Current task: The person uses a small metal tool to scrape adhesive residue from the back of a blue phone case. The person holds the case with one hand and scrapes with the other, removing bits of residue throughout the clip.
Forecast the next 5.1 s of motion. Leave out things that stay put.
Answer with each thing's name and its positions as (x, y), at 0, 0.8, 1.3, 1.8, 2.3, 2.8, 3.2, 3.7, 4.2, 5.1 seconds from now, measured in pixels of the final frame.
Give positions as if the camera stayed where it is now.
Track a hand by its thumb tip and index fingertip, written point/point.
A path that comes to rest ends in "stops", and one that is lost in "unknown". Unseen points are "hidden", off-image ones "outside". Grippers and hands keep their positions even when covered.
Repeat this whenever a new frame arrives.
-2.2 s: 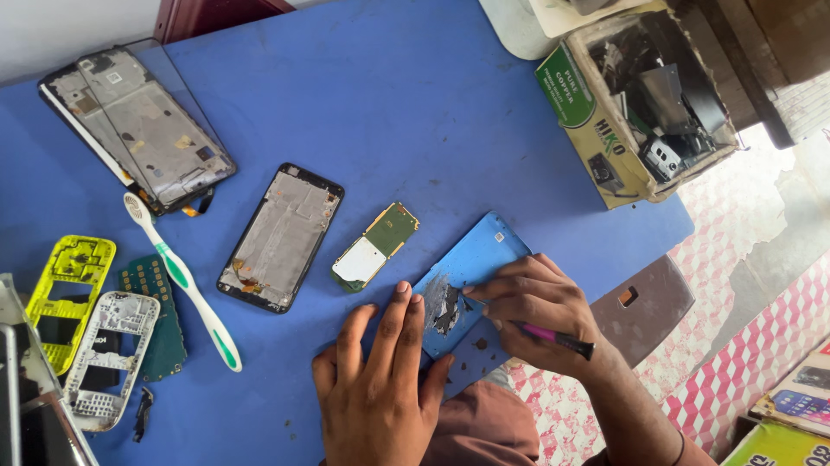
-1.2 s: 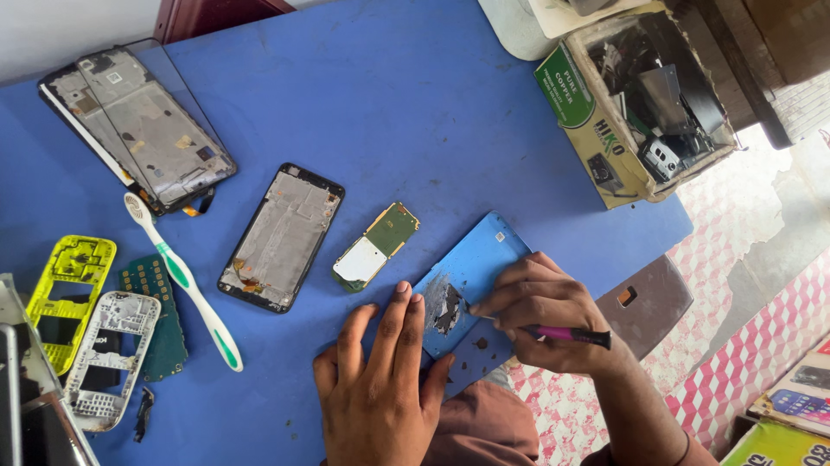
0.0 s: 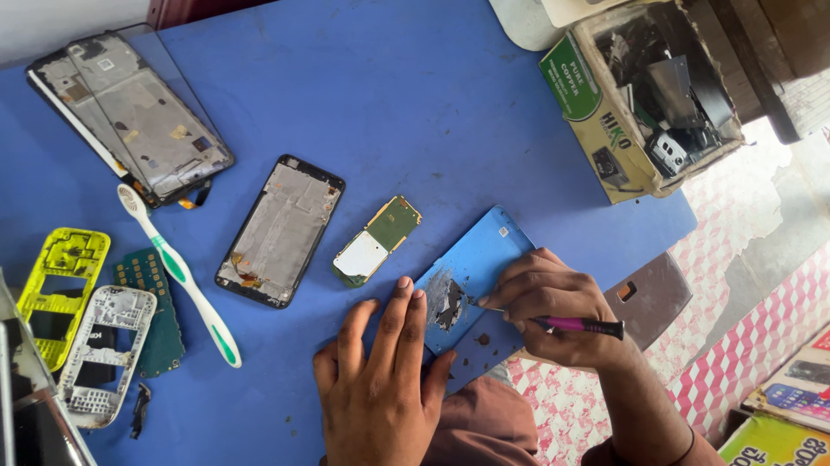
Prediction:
blue phone back cover: (469, 276) (472, 277) (471, 274) (471, 278) (471, 276) (471, 277) (472, 277) (468, 279) (473, 283) (498, 291)
pink and black screwdriver: (560, 324) (549, 326) (557, 325) (546, 324) (555, 321) (542, 322) (541, 321) (530, 317) (560, 306) (607, 311)
left hand: (447, 358)/(411, 294) (450, 358)/(413, 293) (447, 356)/(413, 293) (448, 357)/(414, 295) (446, 356)/(411, 295) (447, 356)/(413, 293) (445, 357)/(412, 295) (446, 357)/(411, 295) (452, 359)/(415, 299) (482, 314)/(486, 298)
right hand: (512, 317)/(514, 319) (505, 313)/(505, 314) (510, 324)/(510, 325) (503, 312)/(504, 313) (497, 316)/(507, 315) (490, 317)/(498, 312) (493, 316)/(496, 310) (487, 316)/(484, 302) (515, 312)/(524, 297) (578, 324)/(576, 308)

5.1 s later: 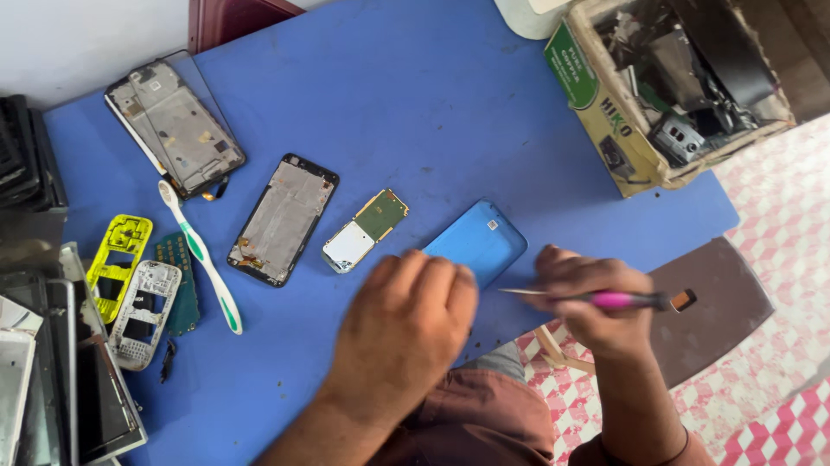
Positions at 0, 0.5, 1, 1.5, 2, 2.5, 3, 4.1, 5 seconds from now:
blue phone back cover: (472, 251) (472, 251) (472, 251) (472, 251) (458, 235) (433, 139) outside outside (442, 241)
pink and black screwdriver: (597, 299) (581, 286) (583, 271) (563, 265) (549, 247) (509, 160) (470, 2) outside (558, 253)
green and white circuit board: (366, 230) (366, 230) (366, 230) (366, 230) (334, 282) (330, 314) (331, 313) hidden (286, 308)
left hand: (454, 289)/(457, 274) (270, 15)/outside (222, 139)/(192, 149) (403, 327)/(366, 270) (353, 325)/(326, 289) (344, 330)/(311, 303) (343, 328)/(306, 301) (340, 309)/(323, 290) (326, 343)/(317, 315)
right hand: (563, 311)/(563, 295) (533, 278)/(543, 260) (544, 259)/(545, 245) (537, 253)/(526, 230) (516, 264)/(516, 234) (505, 171)/(490, 159) (445, 2)/outside outside (523, 268)/(522, 258)

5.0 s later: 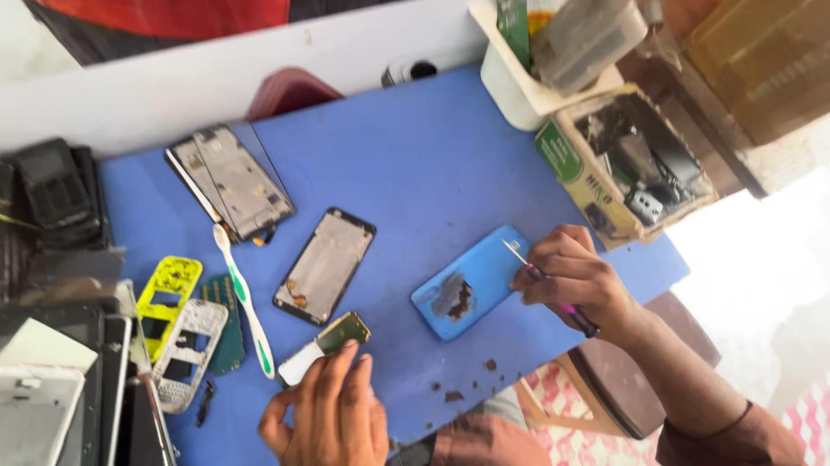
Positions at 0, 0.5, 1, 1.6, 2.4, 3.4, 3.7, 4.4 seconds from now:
blue phone back cover: (472, 282) (495, 296) (493, 290) (494, 289) (495, 293) stops
pink and black screwdriver: (555, 293) (601, 344) (534, 364) (540, 362) (547, 344) (538, 361) (544, 348) (539, 363)
left hand: (362, 380)/(356, 353) (483, 359)/(444, 296) stops
right hand: (528, 306)/(528, 297) (577, 342)/(550, 327) (495, 364)/(495, 346) (503, 354)/(505, 346) (507, 339)/(513, 332) (494, 344)/(499, 339) (504, 333)/(508, 328) (503, 345)/(504, 341)

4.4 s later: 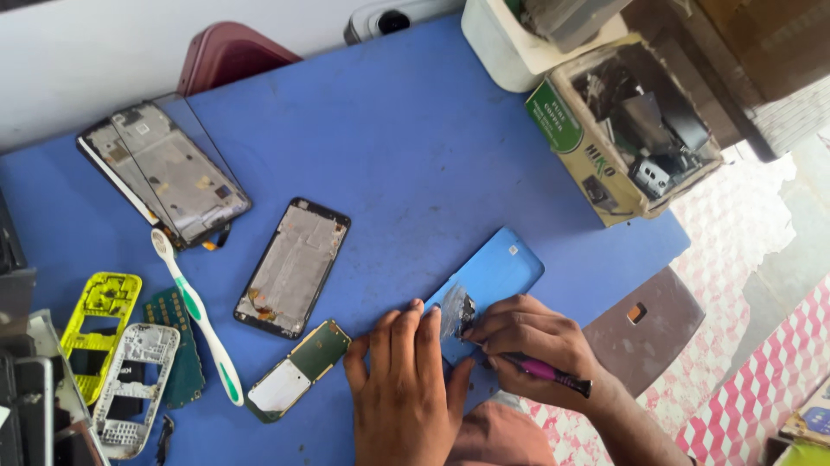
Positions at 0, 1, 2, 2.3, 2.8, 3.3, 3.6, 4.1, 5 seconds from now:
pink and black screwdriver: (533, 368) (530, 355) (550, 349) (560, 369) (660, 427) (668, 401) (664, 379) (585, 372) (547, 354)
left hand: (469, 361)/(427, 306) (467, 356)/(427, 306) (470, 362)/(426, 309) (469, 361)/(456, 326) (491, 374)/(488, 363) (262, 92)/outside (298, 260)/(261, 270) (471, 376)/(429, 327) (470, 361)/(433, 305)
right hand: (491, 347)/(494, 346) (485, 337)/(490, 335) (504, 343)/(513, 332) (506, 372)/(519, 355) (605, 439)/(610, 420) (615, 396)/(629, 379) (631, 402)/(616, 350) (539, 364)/(548, 340) (499, 343)/(503, 338)

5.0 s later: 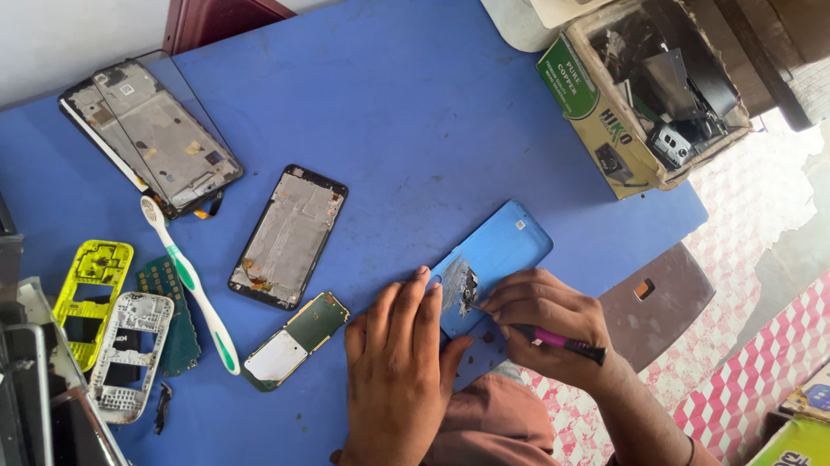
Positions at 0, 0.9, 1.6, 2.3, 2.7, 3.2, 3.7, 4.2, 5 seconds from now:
pink and black screwdriver: (546, 337) (556, 320) (554, 315) (561, 326) (562, 332) (560, 334) (561, 333) (563, 319) (565, 323)
right hand: (498, 324)/(502, 319) (516, 308)/(517, 304) (516, 308)/(515, 301) (516, 324)/(519, 320) (516, 329)/(518, 325) (515, 331)/(517, 328) (516, 330)/(517, 329) (519, 309)/(521, 309) (517, 315)/(524, 314)

